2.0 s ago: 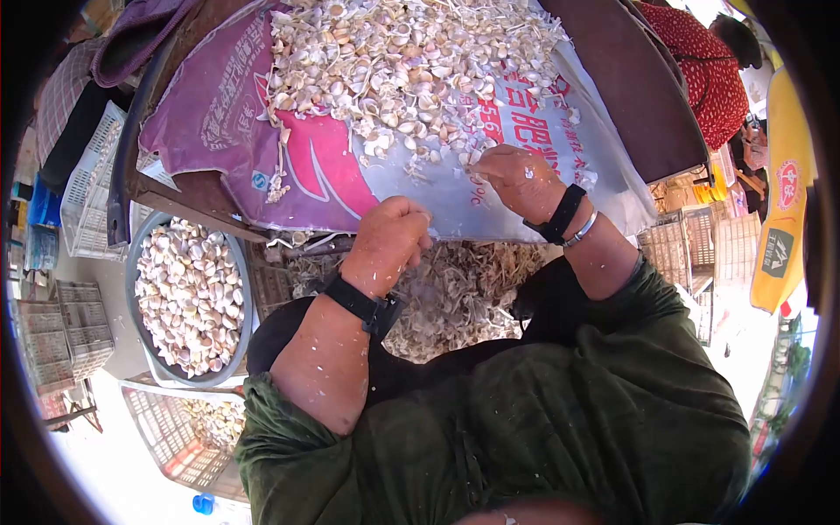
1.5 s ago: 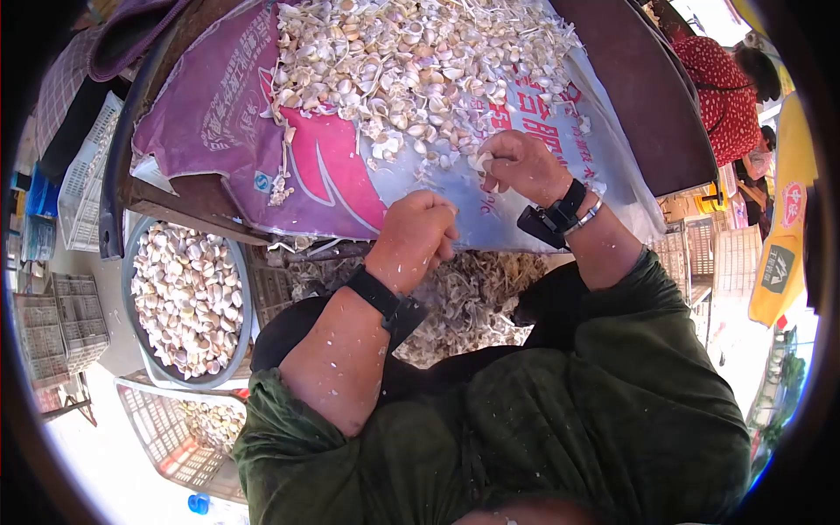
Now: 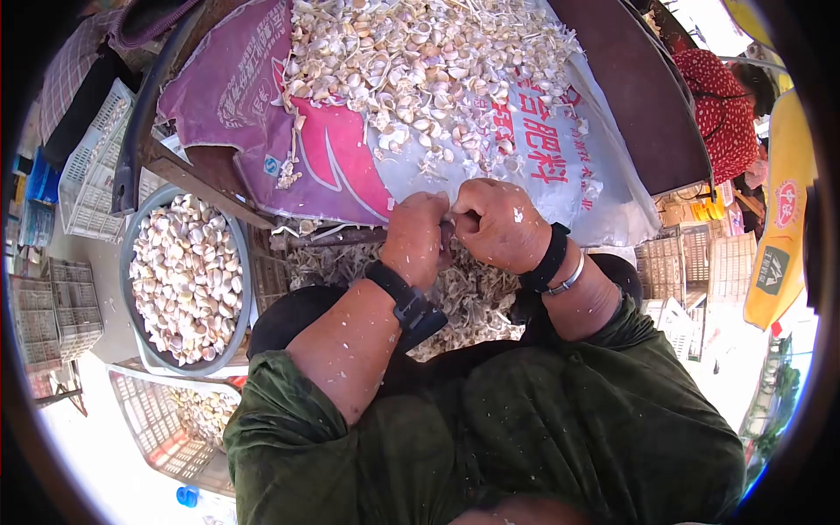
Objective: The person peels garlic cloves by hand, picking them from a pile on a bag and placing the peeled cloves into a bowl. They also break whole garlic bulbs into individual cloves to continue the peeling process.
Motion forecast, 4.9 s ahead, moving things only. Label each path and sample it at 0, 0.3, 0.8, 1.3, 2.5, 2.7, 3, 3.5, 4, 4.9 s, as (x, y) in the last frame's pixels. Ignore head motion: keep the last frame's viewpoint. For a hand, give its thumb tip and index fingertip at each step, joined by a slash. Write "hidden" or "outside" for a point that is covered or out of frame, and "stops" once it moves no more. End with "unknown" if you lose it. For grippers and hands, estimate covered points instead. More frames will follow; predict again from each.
handful of garlic cloves: hidden (409, 206) (410, 196) hidden hidden hidden hidden (435, 245) (445, 204) (446, 218)
garlic clove: hidden hidden hidden hidden hidden hidden hidden hidden (445, 173) (474, 249)
left hand: (444, 197)/(449, 211) (412, 172)/(419, 187) (415, 169)/(417, 186) (425, 179)/(428, 198) (524, 511)/(587, 499) (508, 479)/(568, 474) (506, 450)/(558, 459) (444, 209)/(466, 217) (424, 164)/(461, 173) (447, 188)/(462, 196)
right hand: (466, 219)/(463, 210) (481, 198)/(473, 186) (453, 102)/(450, 98) (451, 193)/(448, 186) (491, 144)/(484, 143) (480, 133)/(471, 130) (468, 132)/(462, 125) (452, 129)/(449, 124) (458, 169)/(449, 168) (602, 449)/(560, 481)

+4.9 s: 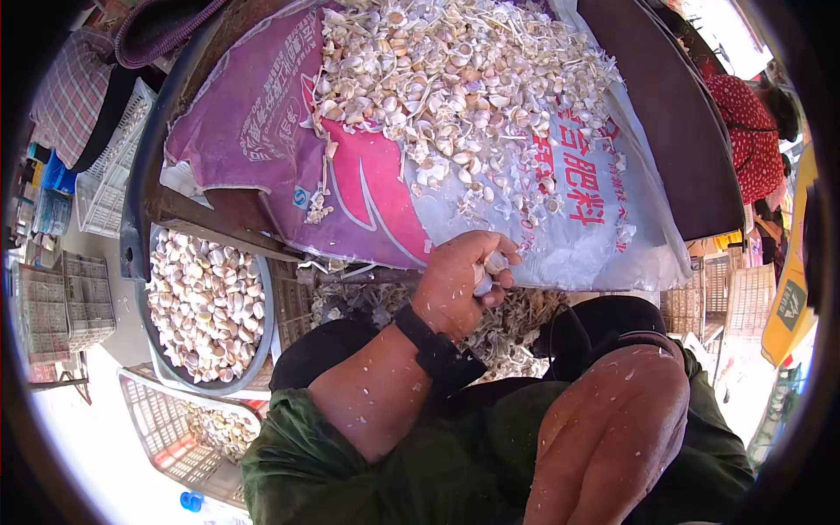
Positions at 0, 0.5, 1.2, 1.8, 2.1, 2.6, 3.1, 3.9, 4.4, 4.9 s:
handful of garlic cloves: (488, 272) (488, 289) (479, 277) (478, 279) (474, 273) (473, 267) (466, 256) (469, 262) (471, 257) (472, 269)
garlic clove: (529, 334) (560, 467) hidden hidden hidden hidden hidden hidden hidden hidden
left hand: (491, 239)/(507, 249) (485, 249)/(514, 266) (479, 239)/(500, 253) (479, 245)/(495, 249) (471, 236)/(490, 246) (466, 226)/(488, 237) (452, 217)/(480, 226) (463, 223)/(484, 230) (468, 222)/(488, 228) (470, 232)/(488, 238)
right hand: outside (576, 430)/(567, 424) (516, 175)/(504, 165) (503, 159)/(500, 156) (507, 160)/(502, 154) (492, 192)/(491, 187) (483, 166)/(486, 171) (503, 199)/(486, 193) (466, 158)/(458, 152) (507, 193)/(496, 180)

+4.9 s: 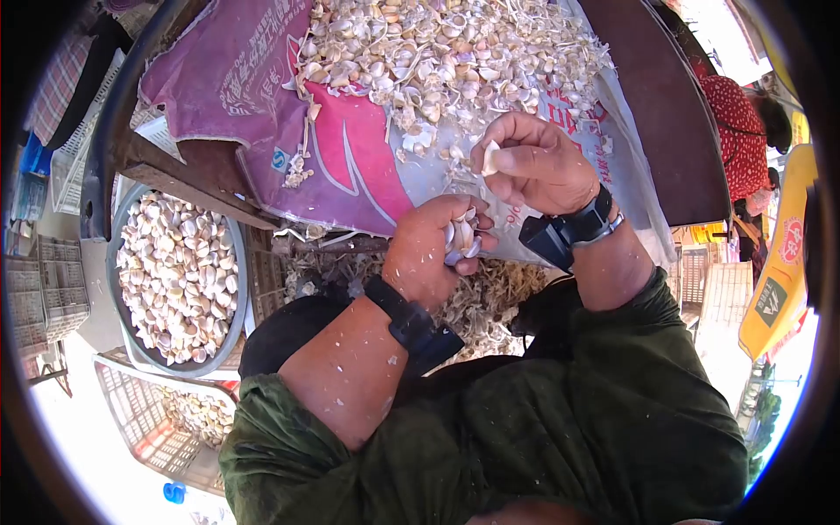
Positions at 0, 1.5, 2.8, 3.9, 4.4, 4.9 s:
handful of garlic cloves: (461, 238) (465, 257) hidden hidden hidden hidden
garlic clove: hidden hidden hidden (511, 168) (518, 205) hidden
left hand: (461, 198)/(478, 206) (463, 213)/(489, 222) (509, 295)/(503, 298) (494, 257)/(496, 276) (496, 242)/(495, 247) (491, 248)/(491, 256)
right hand: (505, 158)/(493, 144) (468, 143)/(458, 142) (527, 297)/(526, 291) (516, 180)/(519, 171) (532, 203)/(517, 199) (525, 245)/(520, 240)

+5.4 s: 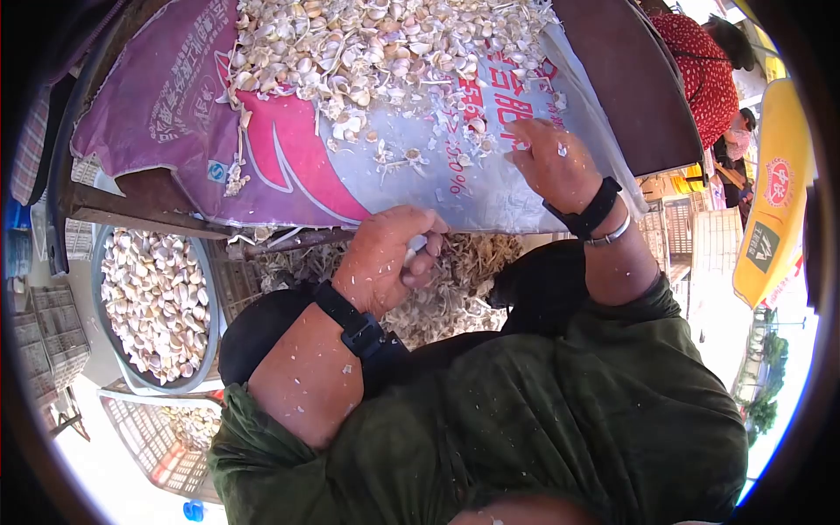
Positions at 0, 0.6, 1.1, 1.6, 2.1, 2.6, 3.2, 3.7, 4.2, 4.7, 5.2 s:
handful of garlic cloves: (416, 245) (418, 238) (414, 251) (411, 265) (377, 229) (384, 234) (393, 228) (383, 240) (375, 234) (384, 237) hidden
garlic piece with papery skin: hidden hidden hidden hidden hidden hidden (414, 186) (401, 218) hidden hidden hidden
garlic bulb piece: hidden hidden hidden hidden hidden hidden hidden hidden hidden (425, 75) (394, 249)
left hand: (426, 212)/(436, 229) (430, 215)/(435, 216) (434, 249)/(436, 244) (426, 239)/(432, 244) (378, 199)/(396, 207) (389, 198)/(398, 213) (393, 176)/(407, 196) (386, 191)/(402, 205) (370, 184)/(393, 192) (393, 192)/(410, 198) (400, 205)/(412, 206)
right hand: (514, 153)/(507, 141) (457, 144)/(451, 145) (435, 230)/(422, 229) (461, 163)/(454, 145) (438, 225)/(411, 188) (462, 81)/(463, 69) (431, 175)/(420, 167) (414, 221)/(410, 206) (474, 132)/(468, 127) (437, 77)/(428, 66) (427, 243)/(373, 228)

